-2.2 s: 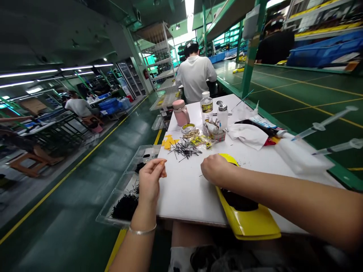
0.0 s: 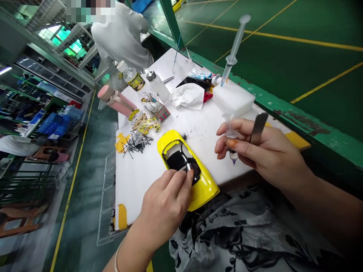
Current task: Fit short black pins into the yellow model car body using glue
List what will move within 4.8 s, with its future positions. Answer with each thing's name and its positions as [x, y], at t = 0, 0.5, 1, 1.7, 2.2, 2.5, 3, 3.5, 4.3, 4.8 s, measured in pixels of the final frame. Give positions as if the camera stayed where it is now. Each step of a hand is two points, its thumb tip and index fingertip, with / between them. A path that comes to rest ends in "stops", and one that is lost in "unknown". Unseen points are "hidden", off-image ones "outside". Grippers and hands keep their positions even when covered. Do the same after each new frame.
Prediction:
glue syringe with purple tip: [231, 136] [239, 142] [244, 148] [204, 196] [201, 203] [201, 205] [201, 207] [199, 200] [199, 200] [220, 190]
metal tweezers: [255, 134] [260, 135] [262, 147] [231, 203] [214, 229] [210, 235] [205, 245] [210, 232] [212, 231] [234, 222]
short black pin: hidden hidden hidden [151, 172] [154, 175] stops
left hand: [187, 184]/[193, 171] [183, 184]/[190, 169] [187, 183]/[193, 170] [154, 176]/[156, 169] [157, 179]/[161, 174] [158, 181]/[161, 176] [158, 181]/[162, 176] stops
right hand: [224, 140]/[219, 134] [228, 149]/[230, 144] [228, 158]/[231, 153] [218, 186]/[210, 210] [208, 213]/[210, 230] unknown

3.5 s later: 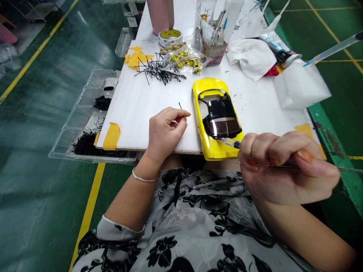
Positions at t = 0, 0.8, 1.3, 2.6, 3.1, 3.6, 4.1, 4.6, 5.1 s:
glue syringe with purple tip: [250, 148] [250, 148] [277, 148] [267, 143] [274, 135] [347, 126] [264, 126] [259, 126] [258, 127]
metal tweezers: [303, 168] [308, 168] [339, 168] [359, 161] outside outside [337, 122] [339, 119] [338, 118]
right hand: [295, 151]/[282, 172] [294, 151]/[280, 176] [356, 153]/[326, 175] [303, 138]/[292, 162] [324, 119]/[302, 149] unknown

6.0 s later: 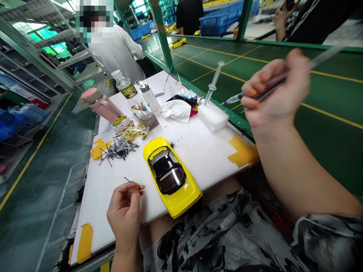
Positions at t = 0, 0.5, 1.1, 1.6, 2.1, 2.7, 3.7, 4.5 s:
glue syringe with purple tip: [255, 90] [232, 104] stops
metal tweezers: [286, 78] [292, 102] [232, 223] [219, 204] [209, 188] [202, 192] stops
short black pin: [133, 184] [151, 208] [176, 212] [185, 213] [182, 190] [179, 190] stops
left hand: [138, 187]/[134, 186] [147, 217]/[148, 211] [169, 219]/[172, 217] [175, 225]/[180, 222] [157, 202]/[145, 189] [158, 197]/[143, 181] [159, 195]/[143, 180] [169, 196]/[148, 175]
right hand: [278, 54]/[264, 83] [327, 64]/[278, 79] [208, 213]/[199, 217] [193, 207]/[192, 211] [193, 189]/[192, 191] [187, 189]/[185, 190] [186, 186]/[184, 190] [185, 185]/[189, 186]

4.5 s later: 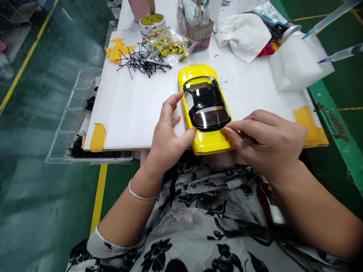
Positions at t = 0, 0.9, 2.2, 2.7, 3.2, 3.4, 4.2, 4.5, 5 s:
metal tweezers: [242, 140] [248, 140] [242, 144] [259, 135] [312, 155] [274, 162] [259, 156] [262, 155] [275, 146]
right hand: [227, 127]/[227, 132] [226, 128]/[225, 131] [224, 128]/[225, 131] [240, 123]/[236, 125] [267, 145]/[264, 143] [249, 147]/[240, 150] [241, 142]/[232, 144] [245, 141]/[234, 143] [251, 133]/[240, 135]

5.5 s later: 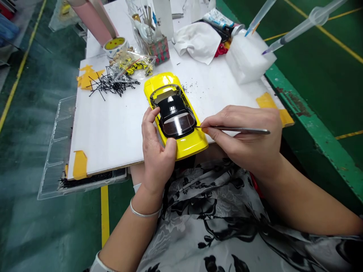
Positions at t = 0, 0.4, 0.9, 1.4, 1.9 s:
metal tweezers: [234, 129] [259, 116] [243, 67] [231, 50] [224, 62]
left hand: [173, 137]/[162, 109] [173, 132]/[156, 108] [172, 130]/[153, 110] [163, 130]/[146, 110] [141, 109]/[118, 88]
right hand: [207, 124]/[198, 131] [223, 117]/[221, 119] [228, 78]/[219, 79] [215, 30]/[206, 63] [206, 74]/[205, 72]

